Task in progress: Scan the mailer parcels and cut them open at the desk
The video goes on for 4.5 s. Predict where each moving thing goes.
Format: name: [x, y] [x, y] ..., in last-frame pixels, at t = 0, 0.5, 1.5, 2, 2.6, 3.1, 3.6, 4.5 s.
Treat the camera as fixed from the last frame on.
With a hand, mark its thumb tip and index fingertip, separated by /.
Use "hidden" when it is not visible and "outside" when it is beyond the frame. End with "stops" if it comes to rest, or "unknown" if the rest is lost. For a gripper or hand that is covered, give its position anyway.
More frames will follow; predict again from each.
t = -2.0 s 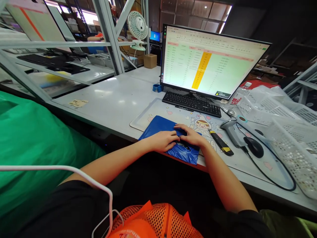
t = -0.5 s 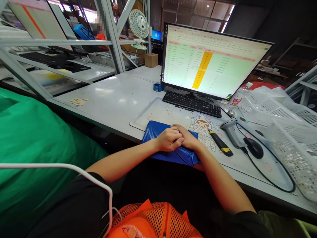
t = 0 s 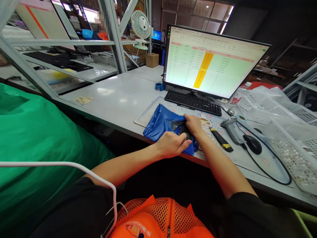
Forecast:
blue plastic mailer bag: [168, 129] [173, 134] [177, 140] [179, 145] [178, 138] [179, 142] [181, 140] [178, 142]
left hand: [190, 143]/[182, 143] [163, 159]/[162, 161] [174, 151]/[175, 136] [178, 152]/[167, 143] [176, 152]/[161, 146] [175, 154]/[162, 149] [190, 154]/[187, 135] [200, 151]/[183, 159]
right hand: [189, 120]/[185, 119] [190, 119]/[191, 120] [189, 166]/[186, 169] [201, 169]/[199, 170] [207, 154]/[208, 158] [202, 150]/[202, 154] [210, 140]/[208, 145] [205, 151]/[207, 151]

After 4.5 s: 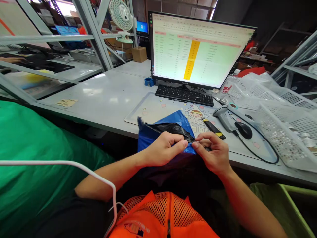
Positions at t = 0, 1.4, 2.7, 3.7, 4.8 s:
blue plastic mailer bag: [167, 136] [174, 148] [159, 133] [156, 118] [160, 122]
tan cardboard envelope pack: hidden hidden hidden [167, 130] [175, 133]
black and yellow utility knife: [214, 129] [214, 129] [202, 128] stops
left hand: [188, 142]/[173, 151] [177, 137]/[173, 122] [166, 131]/[168, 124] [164, 152]/[157, 159] [159, 138]/[169, 130]
right hand: [194, 141]/[197, 141] [192, 126]/[191, 129] [205, 131]/[205, 125] [178, 104]/[175, 102] [192, 106]/[181, 115]

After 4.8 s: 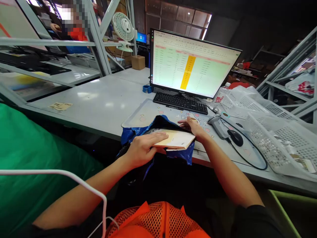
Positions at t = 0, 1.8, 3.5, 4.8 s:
tan cardboard envelope pack: [173, 139] [157, 121] [156, 123] [157, 118]
grey barcode scanner: [218, 127] [216, 124] [208, 110] [215, 124]
left hand: [157, 144]/[167, 137] [153, 123]/[148, 118] [157, 127]/[153, 124] [152, 123]/[150, 121]
right hand: [189, 114]/[178, 122] [215, 127]/[220, 126] [201, 110]/[205, 107] [179, 97]/[180, 106]

